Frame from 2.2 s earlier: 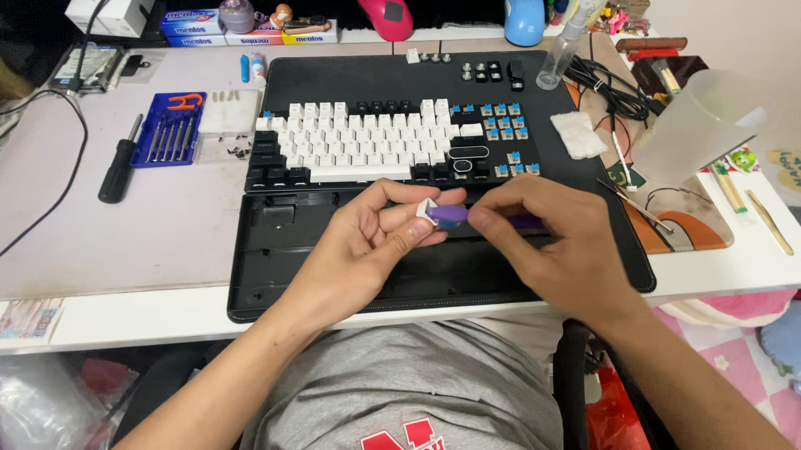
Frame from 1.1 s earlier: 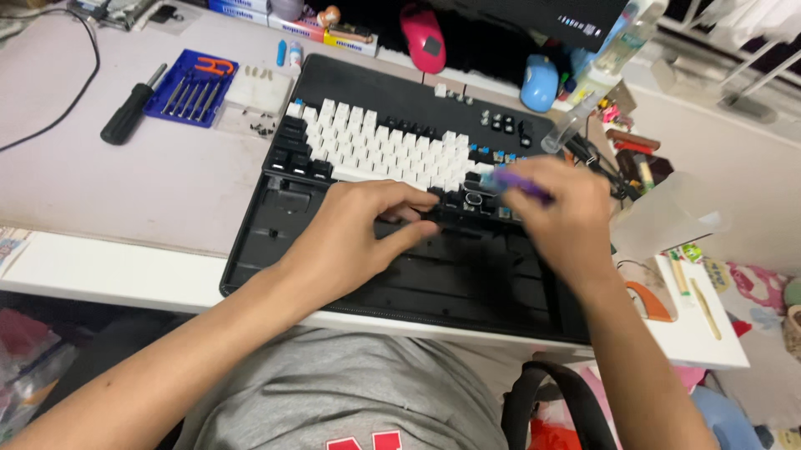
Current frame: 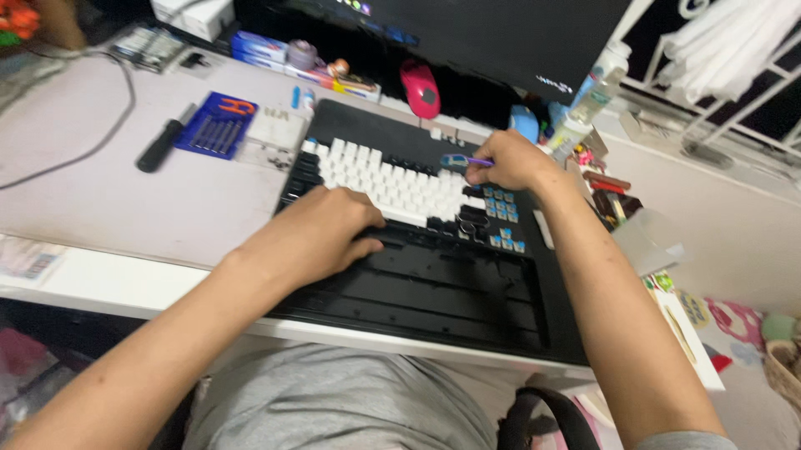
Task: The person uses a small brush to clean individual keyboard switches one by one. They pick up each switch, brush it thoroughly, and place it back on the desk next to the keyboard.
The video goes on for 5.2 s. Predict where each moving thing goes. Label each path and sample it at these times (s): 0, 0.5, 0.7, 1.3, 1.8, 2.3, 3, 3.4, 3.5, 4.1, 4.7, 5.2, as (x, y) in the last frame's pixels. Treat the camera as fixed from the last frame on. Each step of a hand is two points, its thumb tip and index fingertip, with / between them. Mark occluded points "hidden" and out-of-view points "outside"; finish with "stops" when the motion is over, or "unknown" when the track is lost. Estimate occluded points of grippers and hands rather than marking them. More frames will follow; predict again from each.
purple toothbrush: (488, 162) (461, 139) (443, 138) (451, 137) (451, 128) (498, 237) (526, 284) (526, 279) (522, 279) (497, 283) (505, 280) (505, 279)
white square keycap: (436, 132) hidden hidden hidden (417, 144) (411, 241) (427, 265) (421, 259) (421, 262) (424, 265) (428, 267) (425, 262)
left hand: (371, 245)/(374, 232) (351, 227)/(355, 203) (354, 228)/(356, 204) (332, 202)/(339, 180) (357, 201)/(361, 150) (414, 261)/(418, 222) (441, 283)/(442, 240) (437, 277)/(432, 254) (437, 279)/(432, 258) (454, 297)/(438, 272) (444, 286)/(436, 262) (439, 280)/(427, 258)
right hand: (471, 180)/(471, 176) (451, 143)/(434, 120) (438, 144)/(421, 130) (444, 144)/(428, 131) (414, 144)/(411, 110) (459, 241)/(453, 196) (490, 271)/(500, 274) (483, 266)/(498, 268) (484, 262)/(496, 267) (463, 279)/(475, 276) (471, 269)/(481, 272) (478, 264)/(483, 269)

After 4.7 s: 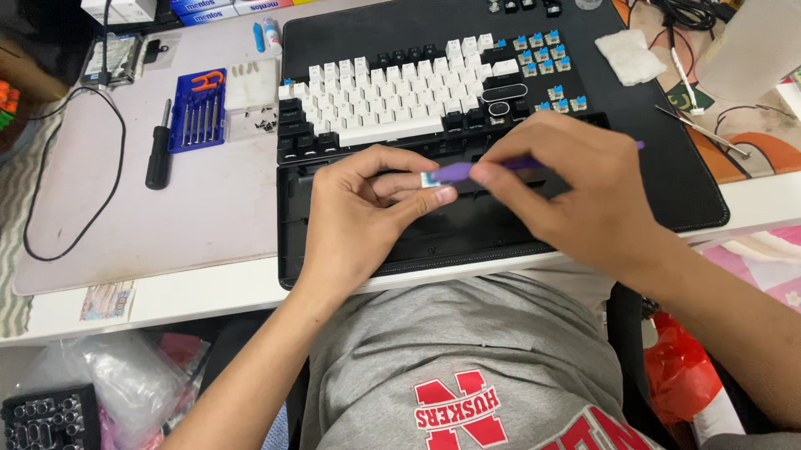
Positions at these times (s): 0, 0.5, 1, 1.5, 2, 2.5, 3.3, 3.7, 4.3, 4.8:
purple toothbrush: (526, 162) (525, 162) (517, 167) (525, 164) (538, 151) (554, 149) (526, 171) (512, 193) (540, 10) (520, 4)
white square keycap: (429, 180) (424, 174) (433, 180) (434, 156) (438, 166) (440, 174) (442, 191) (461, 190) (505, 28) (499, 40)
left hand: (452, 197)/(435, 171) (444, 192)/(423, 170) (453, 199)/(431, 173) (435, 178)/(443, 139) (435, 181)/(445, 148) (448, 191)/(454, 158) (458, 204)/(428, 128) (463, 209)/(449, 136) (435, 198)/(445, 182) (399, 179)/(407, 161)
right hand: (476, 165)/(490, 164) (482, 155)/(492, 159) (475, 160)/(484, 166) (480, 158)/(490, 162) (488, 152)/(500, 158) (508, 143)/(515, 147) (477, 171)/(489, 172) (486, 194)/(467, 177) (501, 32)/(506, 20) (500, 50)/(495, 37)

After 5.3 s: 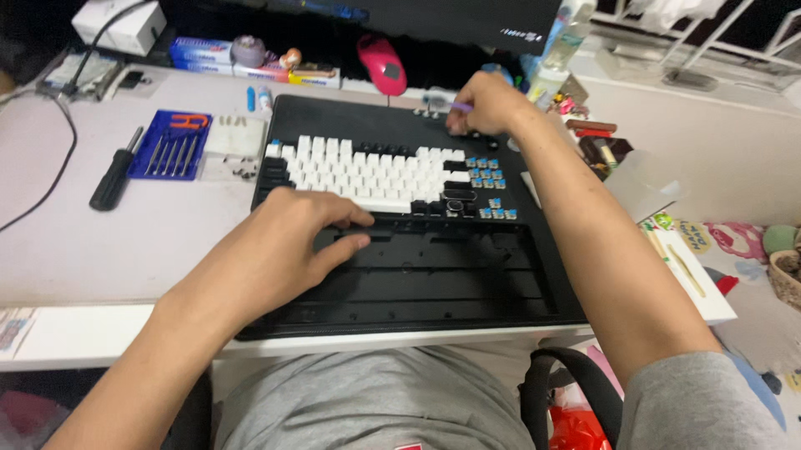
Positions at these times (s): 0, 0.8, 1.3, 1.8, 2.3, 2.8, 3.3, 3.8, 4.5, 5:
purple toothbrush: (471, 109) (424, 116) (475, 224) (491, 249) (492, 253) (498, 251) (500, 251) (489, 267) (486, 280) (505, 155)
round silver-rimmed black keycap: (418, 111) (372, 138) (412, 239) (420, 246) hidden hidden hidden (448, 242) (455, 252) (484, 155)
left hand: (366, 242)/(369, 225) (346, 203)/(345, 162) (421, 250)/(416, 234) (424, 263)/(418, 242) (425, 266)/(433, 248) (427, 260)/(426, 241) (428, 258)/(435, 242) (423, 252)/(430, 241) (429, 266)/(436, 267) (426, 265)/(440, 266)
right hand: (453, 133)/(449, 124) (381, 141)/(369, 109) (428, 235)/(411, 208) (451, 254)/(452, 231) (445, 265)/(448, 242) (454, 255)/(456, 236) (460, 254)/(454, 235) (457, 261)/(450, 235) (452, 268)/(439, 254) (482, 158)/(493, 166)

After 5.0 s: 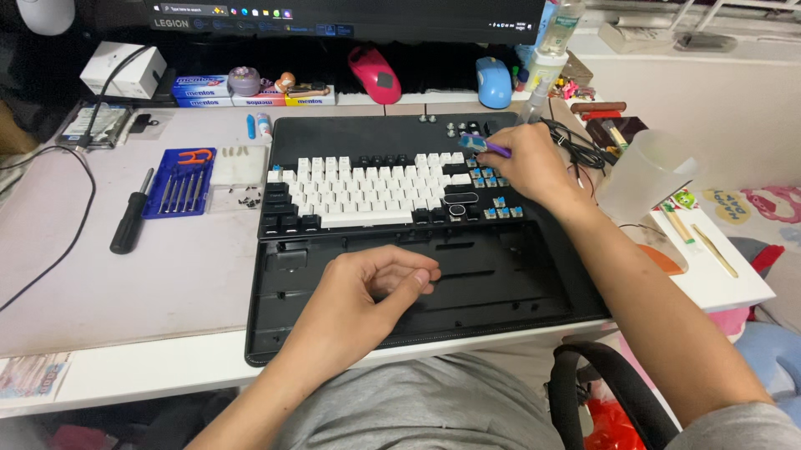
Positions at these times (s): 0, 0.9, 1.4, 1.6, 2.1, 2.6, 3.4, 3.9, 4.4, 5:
purple toothbrush: (503, 151) (475, 115) (440, 118) (422, 119) (477, 230) (475, 259) (502, 257) (508, 250) (491, 253) (477, 260)
round silver-rimmed black keycap: (423, 117) (423, 117) (400, 128) (388, 133) (410, 256) (399, 267) (419, 274) (420, 272) (408, 262) (414, 269)
left hand: (424, 276)/(439, 275) (366, 230)/(380, 223) (318, 218)/(331, 211) (331, 222)/(331, 193) (422, 268)/(413, 247) (420, 276)/(418, 261) (427, 283)/(424, 263) (430, 284)/(429, 265) (418, 270)/(423, 258) (424, 270)/(415, 237)
right hand: (480, 157)/(492, 164) (461, 135)/(460, 133) (430, 131)/(423, 125) (388, 138)/(376, 114) (424, 245)/(408, 219) (430, 275)/(426, 253) (439, 264)/(445, 253) (441, 264)/(451, 254) (441, 260)/(449, 253) (436, 264)/(438, 260)

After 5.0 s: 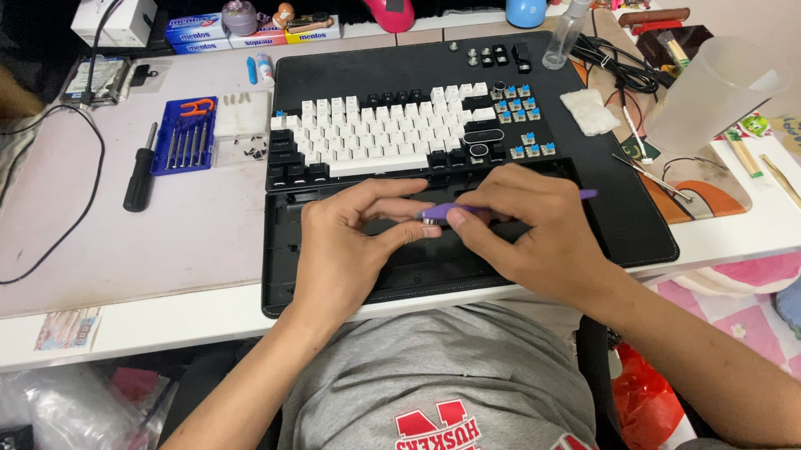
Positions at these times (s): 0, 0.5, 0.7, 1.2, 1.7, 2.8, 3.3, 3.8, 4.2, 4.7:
purple toothbrush: (498, 207) (493, 207) (499, 194) (497, 228) (554, 69) (547, 71) (541, 58) (473, 40) (464, 85) (509, 187)
round silver-rimmed black keycap: (428, 220) (430, 201) (421, 193) (442, 211) hidden hidden (517, 88) stops
round silver-rimmed black keycap: (453, 46) (453, 46) (453, 46) (453, 46) (453, 46) (453, 46) (453, 46) (425, 85) (401, 117) (423, 204)
left hand: (437, 221)/(426, 184) (438, 218)/(433, 177) (420, 200)/(427, 181) (443, 228)/(454, 211) (452, 246)/(468, 237) (421, 240)/(439, 225) (401, 251)/(413, 237) (366, 229)/(379, 218) (384, 192)/(359, 125) (441, 216)/(432, 196)
right hand: (451, 214)/(453, 209) (459, 201)/(448, 200) (459, 217)/(463, 171) (461, 226)/(444, 213) (515, 89)/(523, 78) (511, 96)/(512, 89) (508, 95)/(509, 87) (456, 53)/(456, 50) (404, 117)/(387, 73) (462, 187)/(439, 155)

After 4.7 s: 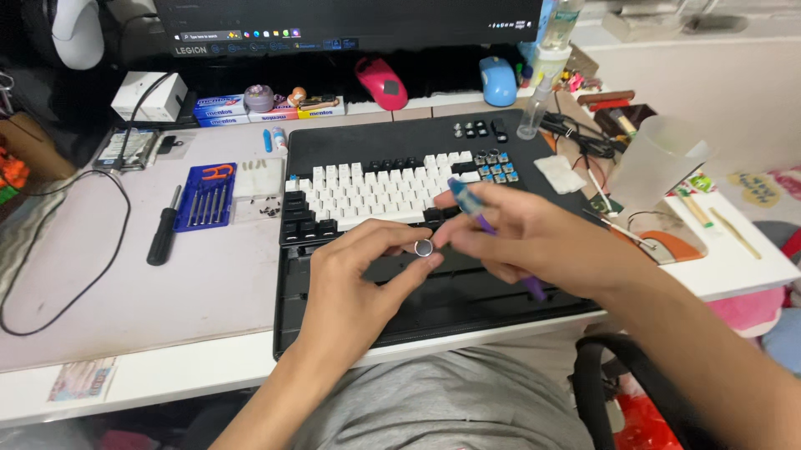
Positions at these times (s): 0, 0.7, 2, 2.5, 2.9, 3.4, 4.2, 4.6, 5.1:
purple toothbrush: (493, 234) (494, 248) (488, 251) (500, 247) (498, 256) (516, 242) (532, 151) (532, 147) (485, 117)
round silver-rimmed black keycap: (423, 247) hidden hidden (428, 256) (437, 258) (472, 205) (504, 155) stops
left hand: (439, 257)/(431, 241) (444, 278)/(442, 253) (434, 267)/(438, 247) (431, 262)/(438, 249) (432, 261)/(446, 267) (441, 271)/(451, 274) (434, 274)/(444, 278) (426, 268)/(436, 269) (363, 252)/(373, 252)
right hand: (455, 234)/(434, 208) (447, 258)/(455, 257) (452, 252)/(455, 255) (461, 248)/(469, 250) (466, 261)/(441, 243) (488, 238)/(473, 232) (502, 158)/(503, 154) (503, 165)/(503, 157) (461, 128)/(467, 124)

